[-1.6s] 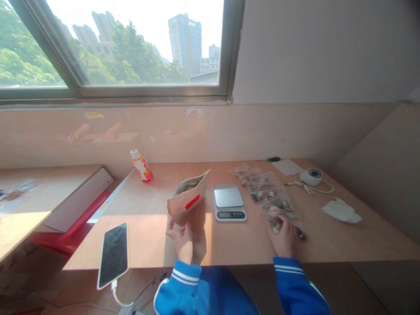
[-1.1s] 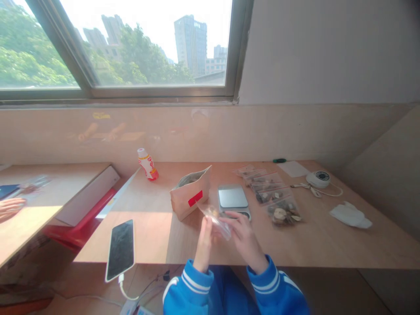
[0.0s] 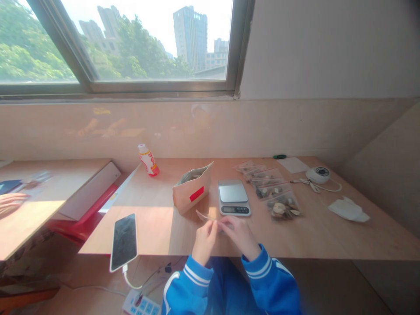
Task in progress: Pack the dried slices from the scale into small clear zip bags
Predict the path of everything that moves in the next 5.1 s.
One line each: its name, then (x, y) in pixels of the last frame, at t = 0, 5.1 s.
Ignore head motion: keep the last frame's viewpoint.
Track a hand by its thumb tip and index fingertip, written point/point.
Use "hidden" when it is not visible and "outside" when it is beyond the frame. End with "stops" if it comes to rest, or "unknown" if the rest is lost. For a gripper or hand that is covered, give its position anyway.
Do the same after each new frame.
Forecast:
clear zip bag with dark slices: (209, 219) (202, 213)
right hand: (220, 221)/(219, 226) (199, 218)/(195, 212)

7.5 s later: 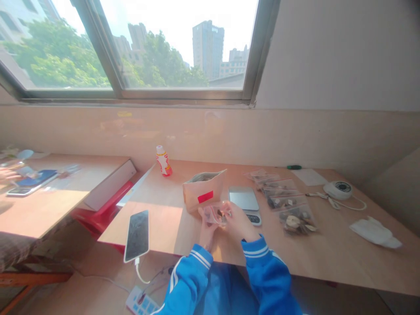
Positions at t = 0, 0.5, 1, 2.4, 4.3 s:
left hand: (221, 220)/(214, 210) (227, 227)/(221, 211) (228, 228)/(223, 214) (214, 214)/(219, 211) (213, 214)/(219, 211)
right hand: (226, 213)/(221, 210) (221, 217)/(216, 209) (221, 225)/(219, 211) (225, 218)/(224, 210) (212, 178)/(206, 179)

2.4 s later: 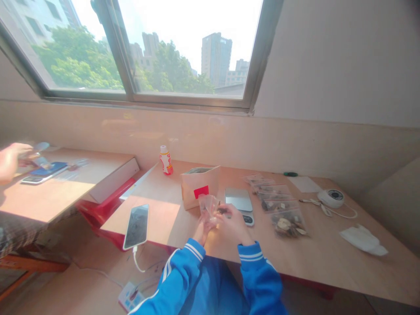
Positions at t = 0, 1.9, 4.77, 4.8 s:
right hand: (219, 214)/(219, 208) (209, 175)/(203, 176) (209, 200)/(214, 190) (209, 203)/(215, 194)

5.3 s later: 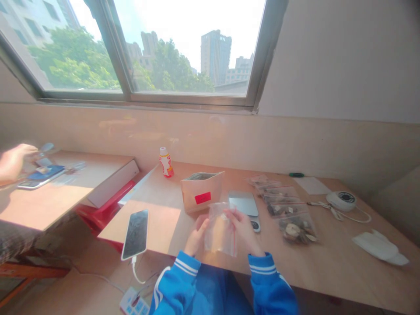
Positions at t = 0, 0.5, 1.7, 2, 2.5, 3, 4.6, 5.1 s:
clear zip bag with dark slices: (220, 229) (205, 236) (186, 226) (185, 222) (182, 225) stops
clear zip bag with round pale slices: (299, 230) (299, 230) (308, 243) (304, 238) (295, 227) (217, 222) (208, 216) (208, 215)
left hand: (209, 218)/(211, 217) (196, 218)/(197, 218) (178, 208)/(170, 202) (194, 225)/(194, 214) (202, 220)/(206, 213) (227, 226)/(229, 234) (214, 222)/(213, 219) (209, 221)/(209, 214)
right hand: (226, 211)/(223, 212) (211, 222)/(207, 221) (306, 233)/(318, 231) (288, 227)/(306, 228) (300, 226)/(299, 226) (229, 231)/(221, 231) (215, 219)/(208, 214) (215, 219)/(208, 217)

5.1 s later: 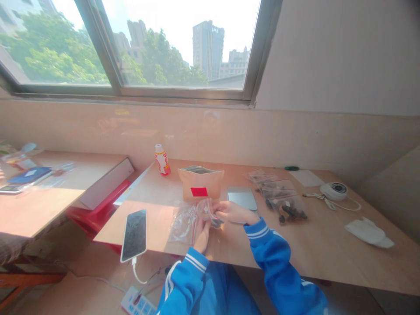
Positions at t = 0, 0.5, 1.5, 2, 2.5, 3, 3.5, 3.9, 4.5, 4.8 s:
dried brown slice: hidden (214, 211) (202, 161) (202, 171) hidden hidden hidden hidden hidden hidden
dried brown slice: hidden hidden hidden hidden hidden hidden hidden (226, 201) (198, 168) (198, 169)
left hand: (209, 218)/(209, 210) (213, 220)/(213, 215) (208, 217)/(211, 211) (208, 217)/(209, 209) (216, 221)/(212, 211) (217, 222)/(211, 211) (214, 220)/(213, 215) stops
right hand: (216, 216)/(209, 214) (210, 220)/(207, 210) (202, 167)/(201, 166) (199, 172)/(198, 168) (217, 188)/(207, 188) (217, 210)/(215, 209) unknown

